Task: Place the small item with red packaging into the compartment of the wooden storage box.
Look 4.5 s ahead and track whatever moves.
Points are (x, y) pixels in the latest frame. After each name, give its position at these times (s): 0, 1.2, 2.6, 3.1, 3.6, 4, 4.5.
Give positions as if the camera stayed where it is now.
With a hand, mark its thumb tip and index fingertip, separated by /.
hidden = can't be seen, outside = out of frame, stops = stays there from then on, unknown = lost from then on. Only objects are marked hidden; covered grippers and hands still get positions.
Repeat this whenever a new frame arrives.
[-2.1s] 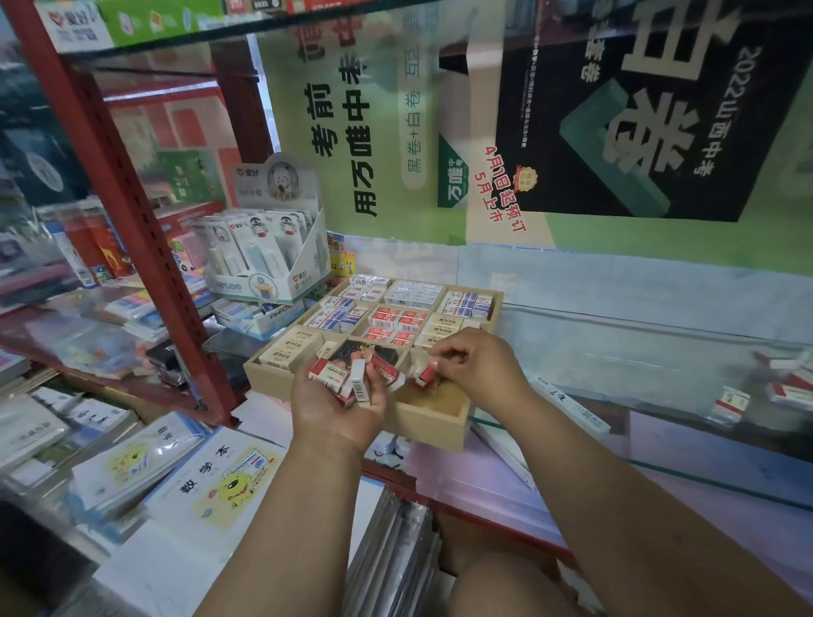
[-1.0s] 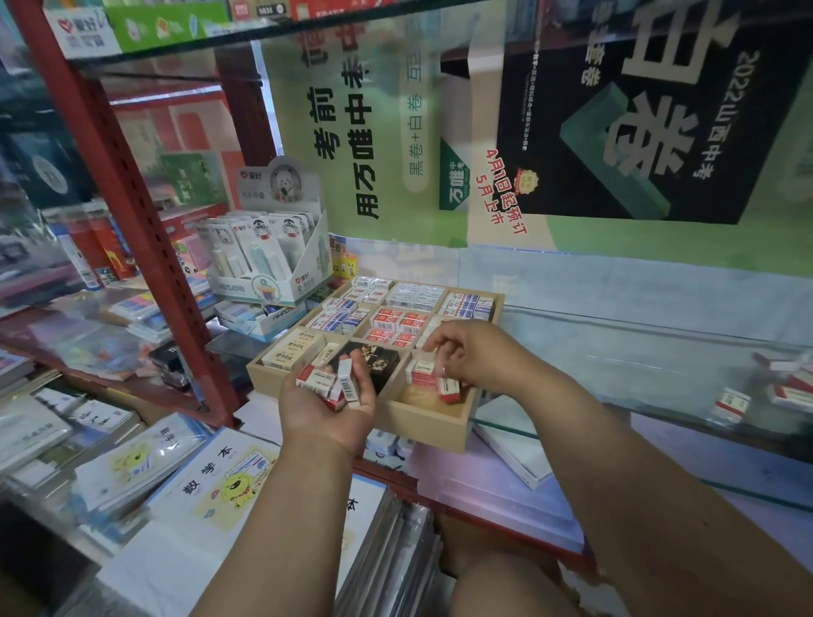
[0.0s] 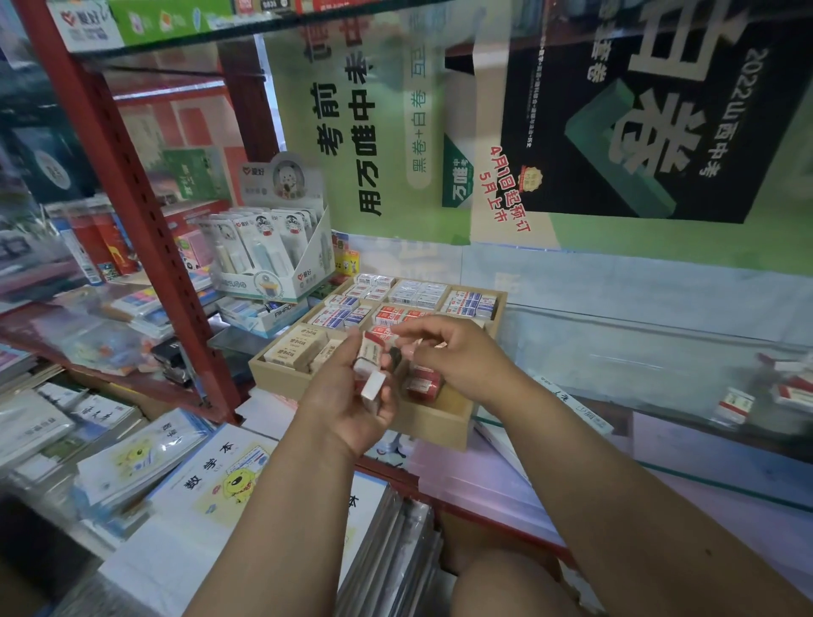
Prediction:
handful of red and white erasers: (370, 366) (338, 385) (354, 359) (384, 349) (357, 349) (353, 348) (364, 370)
left hand: (364, 322)/(394, 344) (324, 345)/(351, 359) (352, 330)/(367, 336) (416, 345)/(412, 356) (384, 334)/(384, 350) (380, 337)/(378, 349) (361, 338)/(388, 352)
right hand: (403, 348)/(388, 328) (421, 391)/(424, 400) (450, 348)/(464, 361) (429, 361)/(427, 343) (450, 369)/(464, 368) (449, 370)/(460, 360) (455, 365)/(463, 362)

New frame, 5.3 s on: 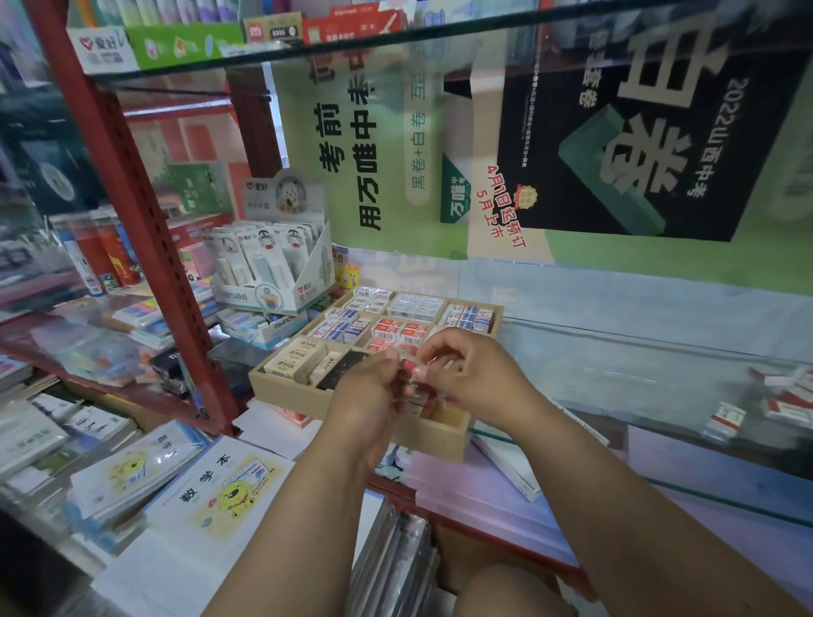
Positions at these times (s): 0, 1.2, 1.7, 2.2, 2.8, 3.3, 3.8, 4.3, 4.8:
handful of red and white erasers: (409, 370) (447, 400) (444, 403) (444, 403) hidden hidden hidden hidden hidden
red and white eraser: (724, 421) (724, 421) (724, 421) (655, 408) (590, 396) (456, 387) (446, 389) (439, 391) (432, 393)
left hand: (395, 350)/(420, 359) (398, 350)/(428, 384) (408, 342)/(437, 374) (602, 420)/(604, 440) (569, 383)/(576, 378) (404, 334)/(431, 361) (391, 347)/(427, 389) (391, 351)/(428, 389) (528, 379)/(553, 395)
right hand: (412, 366)/(415, 358) (450, 371)/(452, 360) (452, 360)/(447, 376) (687, 404)/(706, 399) (600, 412)/(604, 393) (473, 389)/(466, 378) (453, 407)/(462, 409) (436, 373)/(442, 390) (629, 377)/(638, 362)

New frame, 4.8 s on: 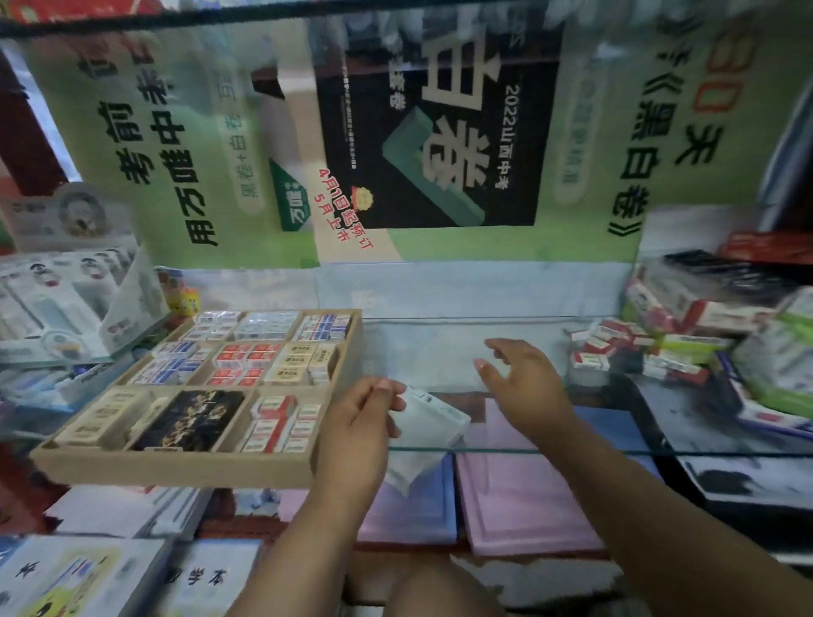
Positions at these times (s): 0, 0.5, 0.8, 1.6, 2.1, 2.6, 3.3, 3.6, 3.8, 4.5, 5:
red and white eraser: hidden hidden hidden (592, 338) (565, 343) (539, 348) (412, 368) (301, 394) (284, 401) (303, 411) hidden
red and white eraser: hidden hidden hidden hidden (438, 373) (461, 375) (379, 384) (214, 417) (161, 436) (179, 452) (219, 444)
red and white eraser: hidden hidden hidden hidden hidden hidden (362, 411) (193, 453) (140, 477) (154, 491) (201, 477)
red and white eraser: hidden hidden hidden hidden hidden hidden hidden hidden hidden (175, 495) (216, 488)
red and white eraser: hidden hidden hidden hidden (455, 410) (465, 418) (370, 448) (211, 492) (161, 517) (174, 535) (217, 528)
left hand: (379, 384)/(402, 395) (483, 367)/(499, 365) (468, 364)/(483, 368) (428, 353)/(470, 356) (436, 356)/(461, 358) (460, 360)/(480, 361) (373, 371)/(383, 371) (200, 399)/(217, 410) (143, 422)/(155, 434) (165, 437)/(177, 451) (210, 428)/(224, 440)
right hand: (475, 361)/(484, 344) (565, 345)/(579, 328) (544, 353)/(543, 345) (438, 381)/(442, 381) (547, 320)/(564, 307) (521, 352)/(518, 343) (409, 370)/(393, 340) (309, 399)/(307, 385) (308, 397)/(309, 389) (316, 391)/(322, 394) (228, 452)/(227, 434)

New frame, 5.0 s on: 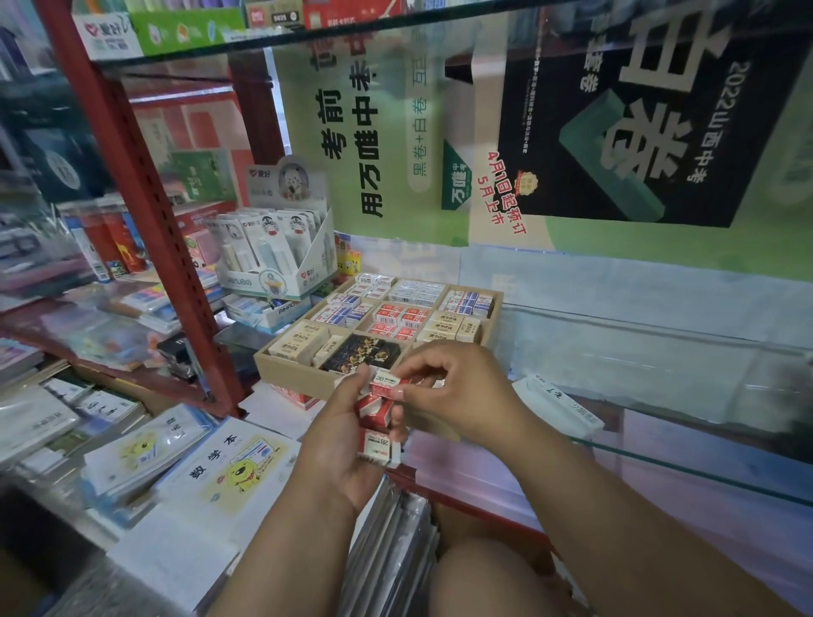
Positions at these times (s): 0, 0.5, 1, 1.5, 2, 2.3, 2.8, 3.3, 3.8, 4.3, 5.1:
red and white eraser: (385, 382) (426, 349) hidden hidden hidden (421, 367) (421, 367) hidden hidden hidden hidden
red and white eraser: (370, 405) (343, 400) (350, 392) (385, 378) (413, 361) (458, 361) (447, 373) hidden hidden hidden hidden
red and white eraser: (380, 416) (363, 417) (357, 417) (378, 418) (392, 417) (375, 418) (376, 425) (387, 404) (410, 395) (418, 376) hidden
red and white eraser: (379, 448) (360, 452) (356, 456) (375, 461) (384, 459) (371, 457) (370, 463) (376, 462) (375, 468) (351, 423) (366, 407)
left hand: (380, 366)/(389, 379) (346, 388)/(363, 394) (347, 382)/(378, 387) (382, 375)/(391, 384) (398, 383)/(421, 383) (369, 398)/(403, 383) (367, 415)/(398, 389) (387, 387)/(397, 390) (395, 389)/(394, 395) (342, 415)/(348, 379) (362, 384)/(365, 373)
right hand: (393, 389)/(393, 374) (431, 347)/(432, 349) (423, 375)/(433, 382) (395, 371)/(393, 351) (409, 371)/(411, 344) (461, 364)/(466, 361) (455, 372)/(463, 370) (404, 378)/(405, 365) (389, 406)/(392, 366) (422, 371)/(419, 363) (399, 376)/(389, 360)

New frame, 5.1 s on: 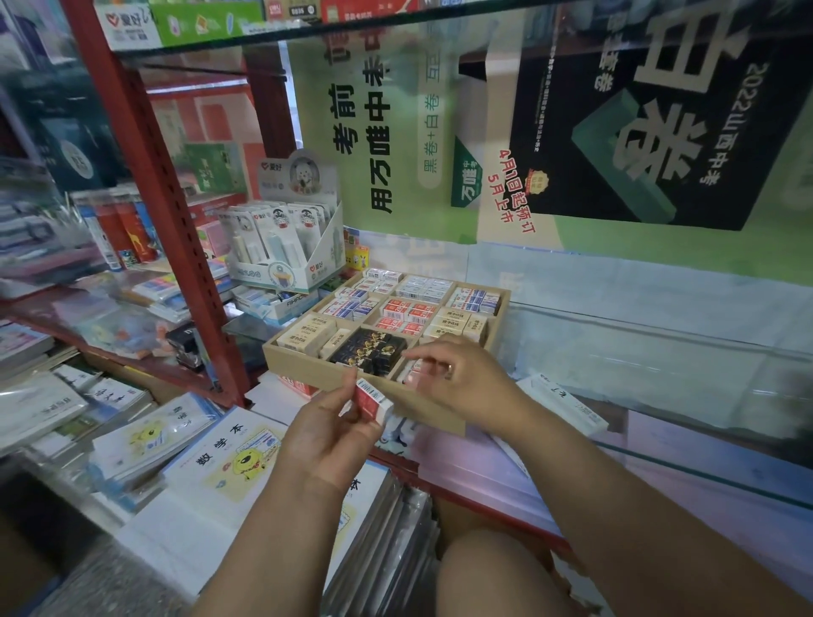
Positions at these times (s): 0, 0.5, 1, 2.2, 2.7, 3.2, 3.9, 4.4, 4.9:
red and white eraser: (372, 399) (394, 377) (409, 361) (443, 382) (440, 382) (451, 388) stops
left hand: (370, 376)/(372, 366) (399, 375)/(421, 374) (416, 363)/(433, 362) (380, 379)/(393, 377) (380, 377)/(393, 376) (391, 372)/(404, 372) (401, 371)/(411, 368) (439, 363)/(447, 343) (632, 389)/(664, 394)
right hand: (406, 369)/(396, 353) (401, 381)/(388, 345) (404, 369)/(410, 332) (437, 390)/(430, 372) (440, 388)/(429, 371) (432, 387)/(434, 377) (429, 382)/(436, 368) (462, 347)/(457, 343) (721, 364)/(728, 356)

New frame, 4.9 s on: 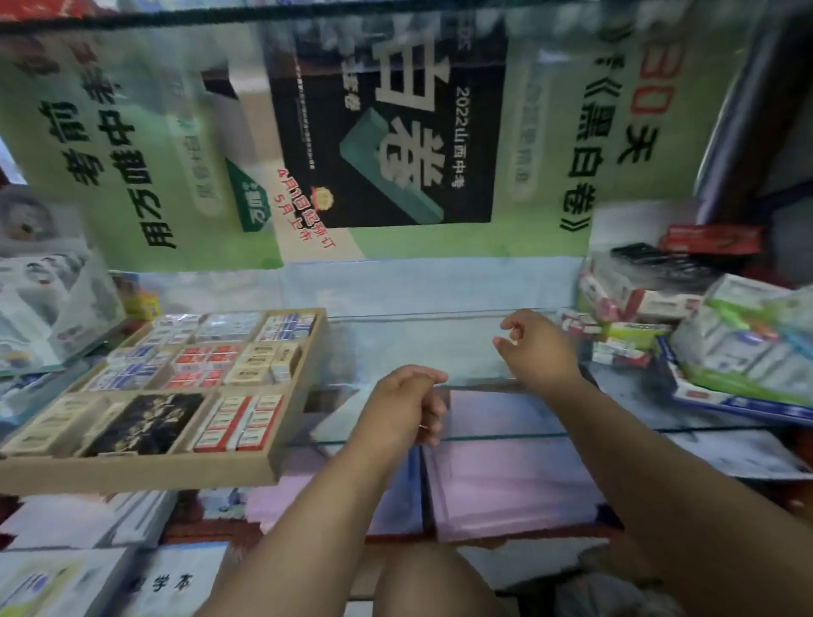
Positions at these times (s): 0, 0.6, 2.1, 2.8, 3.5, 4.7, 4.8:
small bunch of red and white erasers: (620, 354) hidden (442, 376) (441, 376) (424, 394) (115, 475) (117, 473)
red and white eraser: (581, 326) (581, 326) hidden (518, 344) (429, 362) (290, 406) (281, 421)
left hand: (424, 382)/(447, 380) (466, 366)/(481, 359) (435, 345)/(457, 350) (430, 343)/(455, 348) (416, 348)/(442, 351) (123, 425)/(141, 418) (124, 424)/(145, 421)
right hand: (496, 337)/(500, 328) (592, 344)/(621, 335) (539, 308)/(559, 299) (515, 340)/(511, 326) (404, 377)/(414, 348) (293, 393)/(268, 396) (280, 400)/(257, 407)

